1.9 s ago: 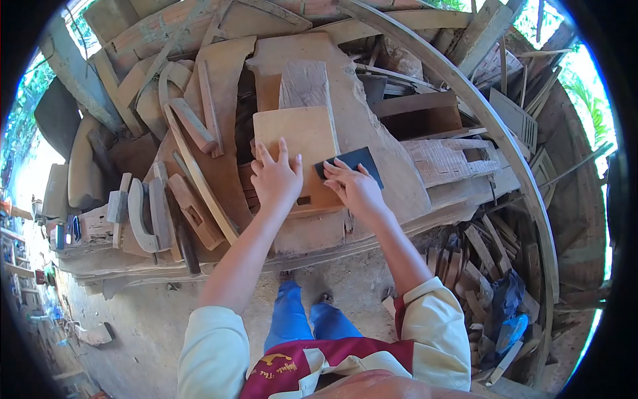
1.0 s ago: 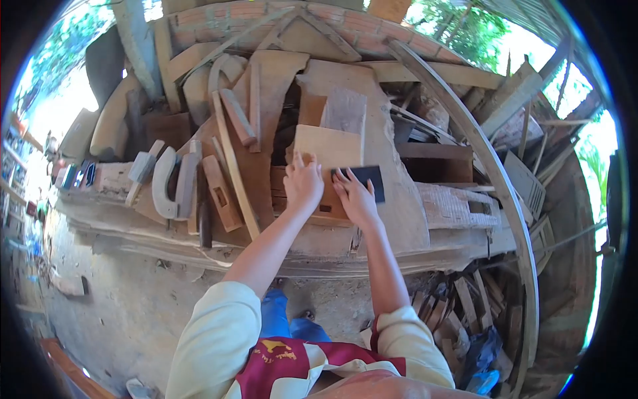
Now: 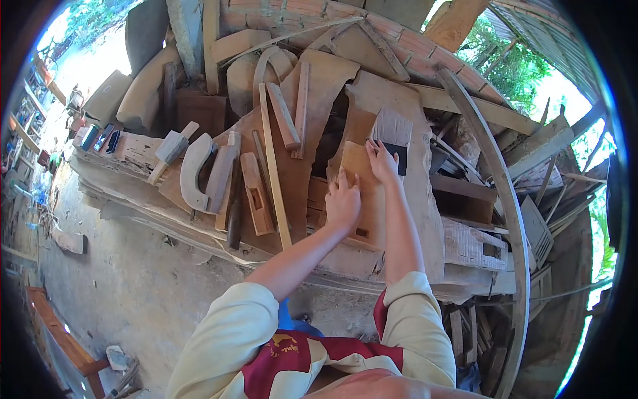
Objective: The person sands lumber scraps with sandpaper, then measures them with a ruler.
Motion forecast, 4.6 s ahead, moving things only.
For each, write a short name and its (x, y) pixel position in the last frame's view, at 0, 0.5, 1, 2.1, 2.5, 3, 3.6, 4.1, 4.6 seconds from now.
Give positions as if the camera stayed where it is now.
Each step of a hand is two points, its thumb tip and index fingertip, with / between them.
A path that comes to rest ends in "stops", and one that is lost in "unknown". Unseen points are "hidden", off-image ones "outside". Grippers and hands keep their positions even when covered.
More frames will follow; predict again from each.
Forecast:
dark sandpaper sheet: (393, 158) (394, 219) (383, 209) (398, 240) (396, 180) (396, 181) (430, 300) (432, 307) (432, 251)
flat wooden board with a slot: (366, 192) (368, 191) (368, 187) (395, 200) (389, 206) (390, 207) (391, 205) (392, 198) (311, 155)
left hand: (357, 194)/(356, 178) (360, 190)/(338, 169) (345, 185)/(339, 170) (373, 189)/(366, 181) (366, 207)/(359, 193) (359, 203)/(358, 194) (386, 254)/(384, 240) (382, 238)/(389, 228) (269, 164)/(277, 173)
right hand: (367, 147)/(368, 143) (371, 218)/(369, 210) (357, 215)/(353, 204) (372, 244)/(374, 229) (373, 175)/(371, 166) (370, 175)/(371, 167) (434, 307)/(428, 304) (439, 315)/(438, 307) (446, 254)/(438, 265)

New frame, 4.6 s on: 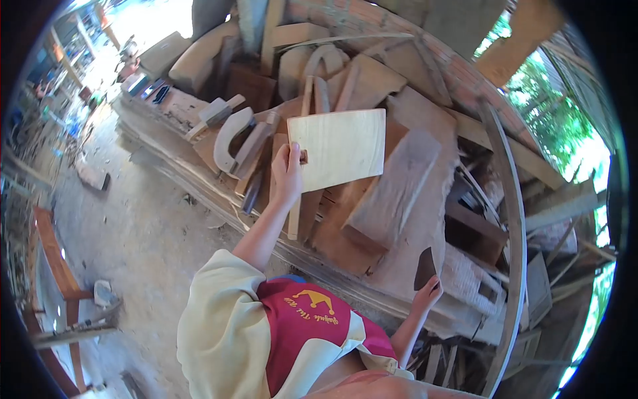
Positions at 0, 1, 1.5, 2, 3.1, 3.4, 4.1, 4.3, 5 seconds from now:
dark sandpaper sheet: (426, 268) (438, 238) (445, 237) (421, 254) stops
flat wooden board with a slot: (337, 149) (248, 143) stops
long pale wood strip: (302, 160) (302, 160) (302, 160) (302, 160) (302, 160) (302, 160) (302, 160) (301, 148) (289, 145)
wooden ruler: (348, 87) (348, 87) (348, 87) (348, 87) (348, 87) (348, 87) (348, 87) (348, 87) (345, 110)
short wooden block: (322, 96) (322, 96) (322, 96) (325, 106) (346, 100) (323, 106) (319, 115) stops
left hand: (296, 145)/(301, 155) (222, 163)/(225, 166) (280, 151)/(277, 152) (347, 141)/(318, 120) (349, 128)/(336, 117) (330, 135)/(312, 113) (300, 203)/(279, 179) (303, 222)/(279, 188) (281, 212)/(280, 200)
right hand: (437, 275)/(427, 283) (447, 240)/(440, 245) (450, 251)/(444, 252) (398, 265)/(410, 247) (426, 262)/(437, 250) (427, 268)/(439, 257) (407, 163)/(424, 148) (349, 129)/(370, 110) (344, 132)/(352, 134)

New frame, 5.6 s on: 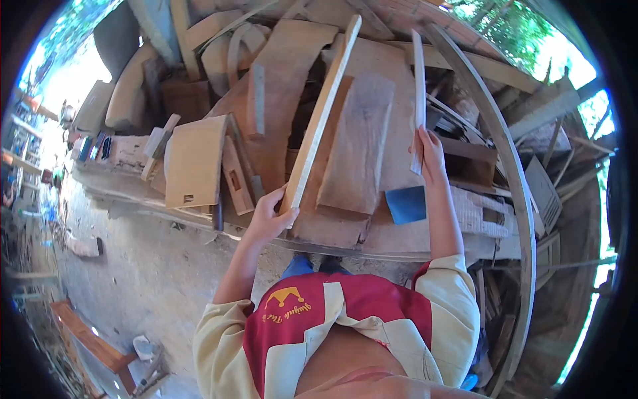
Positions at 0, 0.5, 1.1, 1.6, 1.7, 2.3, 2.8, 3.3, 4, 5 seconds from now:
long pale wood strip: (319, 120) (382, 149) (370, 154) (378, 158) (381, 156) (379, 151) (378, 152) (384, 147) (379, 155) (369, 146)
wooden ruler: (419, 100) (427, 167) (380, 162) (372, 160) (373, 158) (366, 161) (366, 158) (370, 157) (462, 121) (371, 159)
left hand: (297, 210)/(296, 187) (342, 188)/(332, 187) (319, 193)/(319, 210) (322, 201)/(325, 215) (323, 203)/(329, 216) (331, 212)/(332, 211) (311, 208)/(324, 210) (311, 207)/(322, 216) (307, 198)/(315, 212) (274, 167)/(287, 171)
right hand: (421, 127)/(413, 131) (412, 190)/(408, 192) (359, 189)/(357, 192) (352, 182)/(354, 191) (352, 183)/(355, 192) (362, 180)/(377, 151) (348, 205)/(331, 184) (353, 202)/(333, 183) (453, 123)/(451, 121) (451, 130)/(436, 119)

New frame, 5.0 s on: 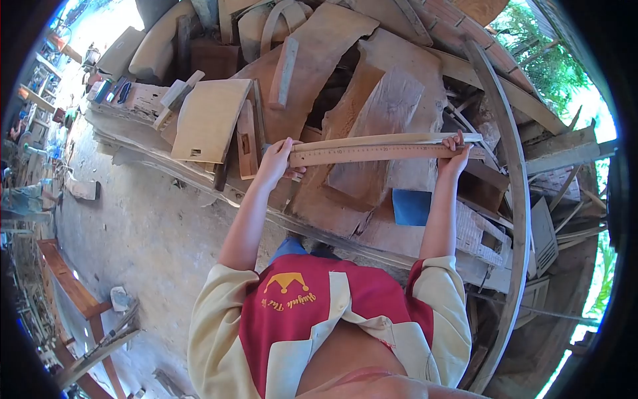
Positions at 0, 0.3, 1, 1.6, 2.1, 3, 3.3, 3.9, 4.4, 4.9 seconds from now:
long pale wood strip: (387, 140) (383, 139) (379, 136) (374, 138) (373, 138) (383, 134) stops
wooden ruler: (387, 153) (380, 152) (373, 145) (369, 147) (368, 149) (374, 143) (377, 143) (378, 143) (373, 142) (372, 142)
left hand: (288, 137)/(300, 145) (299, 147)/(305, 145) (301, 151)/(304, 150) (305, 161)/(305, 157) (308, 160)/(306, 156) (308, 159)/(305, 155) (312, 168)/(302, 155) (305, 165)/(305, 157) stops
right hand: (471, 144)/(459, 130) (460, 142)/(448, 130) (434, 116)/(446, 125) (412, 117)/(433, 118) (417, 119)/(434, 121) (334, 128)/(346, 122) (335, 132)/(345, 131) (339, 132)/(344, 129) stops

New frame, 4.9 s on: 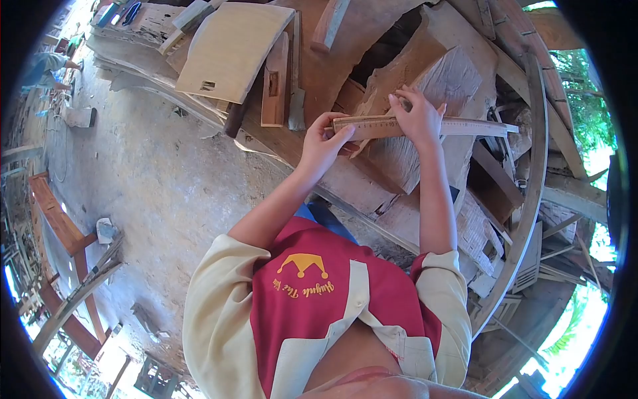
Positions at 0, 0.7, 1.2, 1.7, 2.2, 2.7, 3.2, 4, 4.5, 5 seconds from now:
left hand: (351, 126)/(348, 118) (345, 130)/(341, 112) (346, 128)/(343, 120) (344, 126)/(343, 121) (329, 120)/(345, 119) (337, 120)/(346, 116) (332, 99)/(341, 109) (325, 113)/(329, 124) (321, 127)/(332, 121) (320, 129)/(333, 122)

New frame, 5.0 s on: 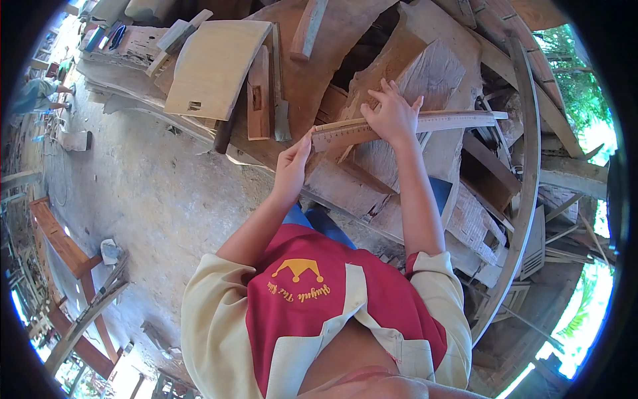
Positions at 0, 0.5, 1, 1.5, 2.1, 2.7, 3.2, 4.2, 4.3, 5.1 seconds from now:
long pale wood strip: (421, 114) (422, 113) (450, 115) (453, 118) (451, 114) (456, 109) (456, 109) (398, 100) (392, 98) (412, 103)
wooden ruler: (414, 123) (415, 122) (445, 124) (442, 125) (442, 119) (445, 116) (444, 115) (406, 115) (400, 112) (402, 125)
left hand: (304, 138)/(316, 130) (308, 123)/(308, 113) (380, 137)/(355, 123) (380, 136)/(356, 125) (373, 135)/(355, 123) (366, 134)/(358, 121) (367, 135)/(357, 121) (374, 90)/(360, 95) (355, 81)/(344, 92) (324, 143)/(322, 115)

